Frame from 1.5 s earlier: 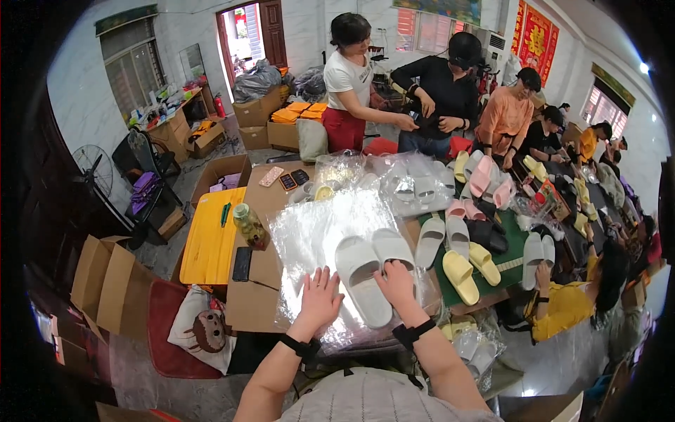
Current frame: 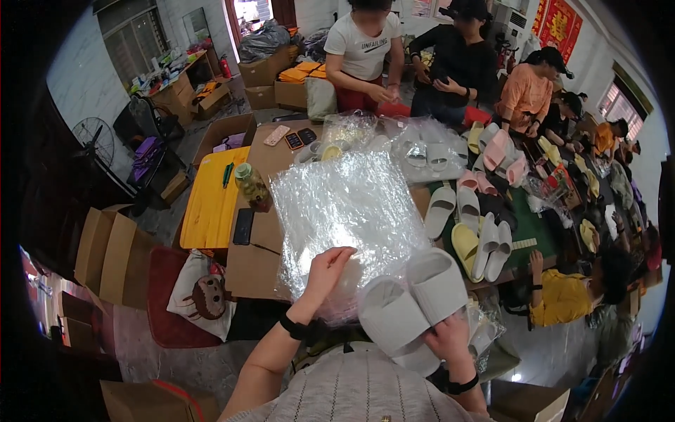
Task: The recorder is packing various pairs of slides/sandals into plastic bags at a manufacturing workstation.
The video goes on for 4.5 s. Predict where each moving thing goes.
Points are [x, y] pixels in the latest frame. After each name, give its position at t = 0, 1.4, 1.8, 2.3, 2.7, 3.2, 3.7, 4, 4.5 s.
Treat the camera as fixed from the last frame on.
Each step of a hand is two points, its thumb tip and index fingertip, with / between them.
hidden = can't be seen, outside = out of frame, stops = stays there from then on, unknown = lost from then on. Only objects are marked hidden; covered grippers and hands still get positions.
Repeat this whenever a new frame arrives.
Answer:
pair of light grey slides: [413, 306] [383, 281] [368, 244] [348, 237] [361, 237] [333, 240] [316, 263] [324, 267] [431, 247]
clear plastic bag: [348, 227] [350, 234] [349, 234] [340, 236] [347, 233] [333, 229] [318, 236] [321, 241] [424, 246]
left hand: [349, 253]/[352, 250] [381, 279]/[384, 269] [380, 295]/[388, 285] [342, 261]/[338, 245] [341, 249]/[331, 228] [321, 251]/[320, 229] [335, 247]/[329, 222] [346, 247]/[330, 224] [343, 258]/[328, 236]
right hand: [424, 331]/[429, 315] [389, 289]/[398, 286] [378, 252]/[383, 247] [378, 323]/[380, 317] [384, 267]/[389, 264] [376, 243]/[385, 242] [361, 229]/[375, 224] [370, 226]/[378, 229] [427, 246]/[434, 251]

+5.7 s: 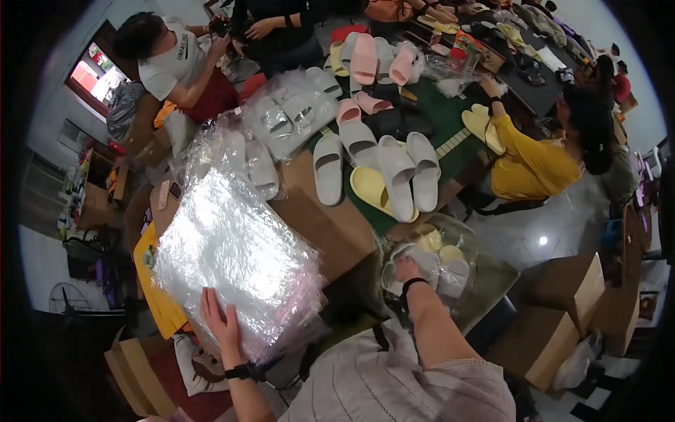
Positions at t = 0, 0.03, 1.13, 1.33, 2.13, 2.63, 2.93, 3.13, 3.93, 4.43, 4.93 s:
pair of light grey slides: [409, 269] [411, 268] [389, 308] stops
pair of light grey slides: [408, 173] [408, 173] [405, 176] [386, 172] [231, 287] [233, 279] [241, 273] [240, 272] [288, 285] [303, 283] [292, 296]
clear plastic bag: [411, 269] [413, 268] [389, 308] stops
left hand: [230, 306]/[210, 291] [230, 306]/[210, 290] [241, 304]/[218, 291] [241, 302]/[218, 291] [241, 301]/[227, 289] [244, 300]/[225, 287] [245, 297]/[223, 285] [245, 297]/[222, 284] [252, 301]/[222, 283] [278, 327]/[258, 300] [259, 310]/[256, 295]
right hand: [396, 271]/[398, 262] [392, 274]/[394, 263] [420, 176]/[422, 177] [408, 171]/[408, 174] [244, 288]/[245, 273] [243, 275]/[247, 266] [248, 271]/[253, 263] [248, 270]/[255, 264] [314, 286]/[307, 270] [331, 284]/[324, 268] [326, 296]/[318, 280]

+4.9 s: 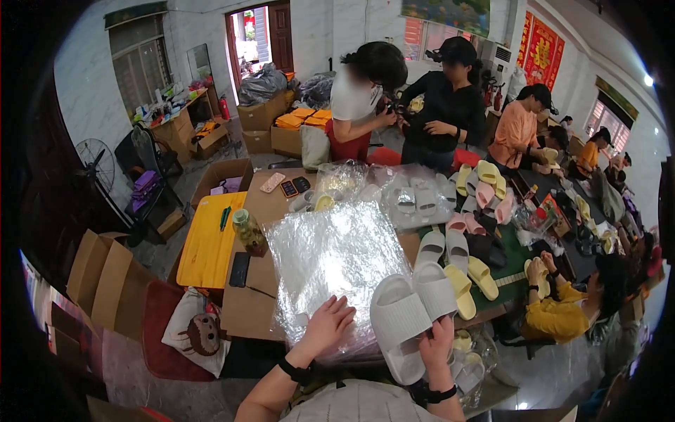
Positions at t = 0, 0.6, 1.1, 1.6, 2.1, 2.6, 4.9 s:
pair of light grey slides: [412, 316] [384, 351] [393, 341] [378, 324] [356, 302] [356, 294] [364, 282]
left hand: [351, 320]/[354, 308] [346, 295]/[351, 289] [359, 312]/[366, 299] [370, 328]/[379, 314] [369, 335]/[378, 319] [364, 344]/[366, 311] [326, 282]/[326, 263]
right hand: [422, 331]/[428, 316] [397, 367]/[395, 348] [399, 353]/[404, 344] [380, 337]/[387, 330] [359, 315]/[366, 306] [362, 306]/[368, 290] [360, 280]/[374, 281]

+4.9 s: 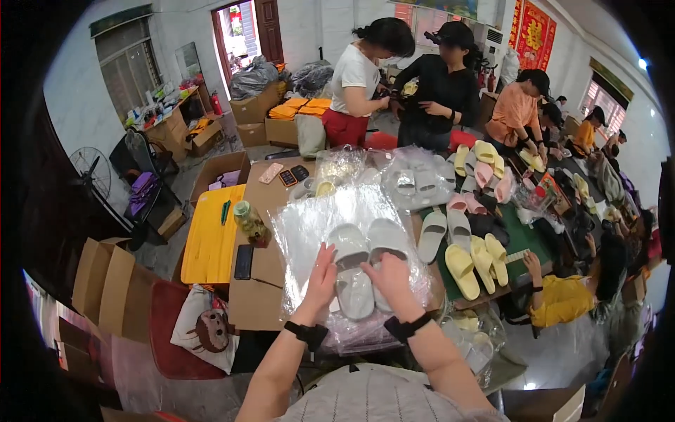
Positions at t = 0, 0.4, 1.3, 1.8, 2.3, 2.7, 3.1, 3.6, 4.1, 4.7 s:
pair of light grey slides: [370, 264] [377, 265] [471, 346] [447, 339] [440, 347] [439, 342] [448, 335] [448, 335] [448, 335] hidden
pair of yellow slides: [489, 261] [489, 261] [489, 261] [489, 261] [489, 261] [489, 261] [488, 260] [478, 261] [489, 235] [392, 257]
clear plastic bag: [353, 262] [366, 262] [468, 347] [448, 339] [442, 347] [441, 343] [448, 334] [448, 334] [448, 334] hidden
left hand: [331, 267]/[330, 248] [331, 272]/[327, 254] [322, 275]/[323, 263] [317, 277]/[316, 265] [317, 278]/[317, 265] [317, 280]/[317, 266] [320, 279]/[319, 265] [331, 282]/[327, 270] [338, 278]/[333, 266] [340, 277]/[335, 265]
right hand: [365, 263]/[379, 263] [377, 262]/[385, 263] [455, 355]/[471, 350] [433, 329]/[448, 321] [422, 360]/[437, 352] [425, 334]/[436, 326] [483, 289]/[491, 283] [489, 261]/[489, 271] [505, 237]/[501, 240] [417, 231]/[416, 218]

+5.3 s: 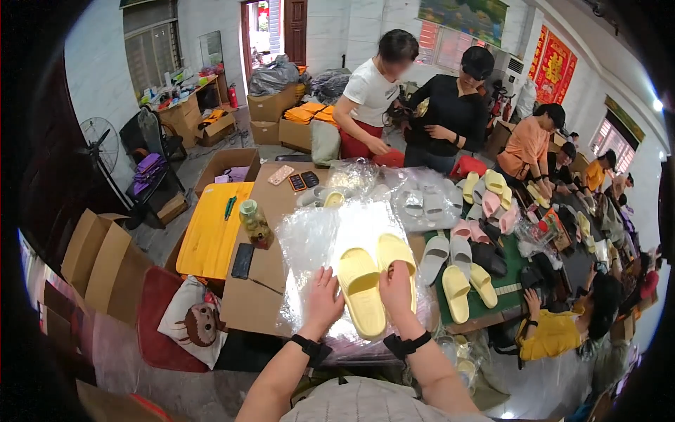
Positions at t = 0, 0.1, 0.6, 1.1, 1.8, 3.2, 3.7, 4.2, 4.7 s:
pair of yellow slides: [378, 283] [377, 283] [379, 283] [374, 278] [433, 297] [429, 329] [399, 347] [403, 334] [383, 305]
clear plastic bag: [343, 269] [343, 269] [343, 269] [343, 269] [344, 269] [349, 272] [352, 268] [353, 273] [362, 277]
left hand: [343, 291]/[337, 276] [342, 291]/[337, 276] [345, 291]/[338, 276] [346, 287]/[339, 274] [339, 295]/[339, 284] [366, 319]/[369, 303] [359, 290]/[363, 287] [374, 304]/[377, 298] [388, 333]/[397, 327]
right hand: [384, 273]/[389, 270] [380, 278]/[387, 275] [374, 287]/[386, 283] [383, 283]/[388, 283] [440, 306]/[443, 305] [437, 344]/[439, 328] [408, 362]/[410, 351] [404, 344]/[409, 336] [387, 312]/[391, 304]

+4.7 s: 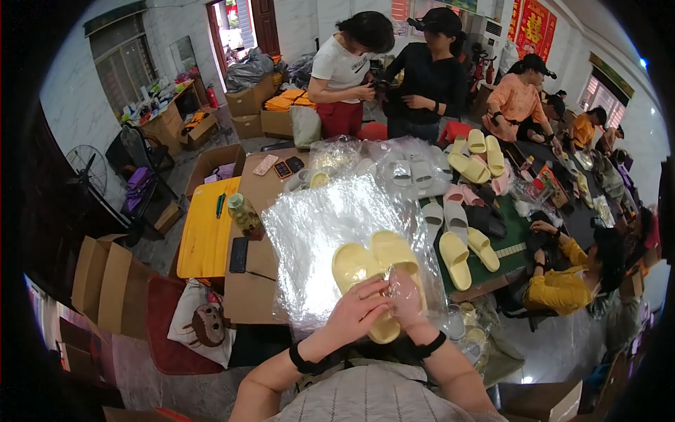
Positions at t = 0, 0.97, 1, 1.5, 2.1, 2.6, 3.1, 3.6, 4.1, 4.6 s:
pair of yellow slides: [378, 280] [357, 251] [363, 250] [358, 249] [455, 296] [476, 346] [480, 339] [473, 347] stops
pair of yellow slides: [468, 254] [468, 254] [468, 254] [468, 254] [468, 254] [468, 254] [468, 254] [468, 258] [470, 265] [477, 243]
clear plastic bag: [350, 253] [345, 255] [350, 254] [345, 255] [447, 299] [473, 350] [479, 339] [471, 344] stops
left hand: [383, 308]/[391, 300] [346, 276]/[336, 254] [346, 275]/[336, 254] [330, 278]/[328, 259] [323, 274]/[322, 262] [317, 274]/[315, 263] [319, 277]/[318, 265] [326, 283]/[323, 270] [332, 280]/[328, 268] [337, 280]/[331, 267]
right hand: [383, 287]/[387, 278] [405, 318]/[400, 313] [401, 293]/[399, 290] [354, 248]/[369, 248] [440, 302]/[444, 306] [452, 351]/[469, 353] [464, 318]/[468, 317] [448, 267]/[463, 261] [472, 271]/[477, 268] [485, 247]/[488, 233]

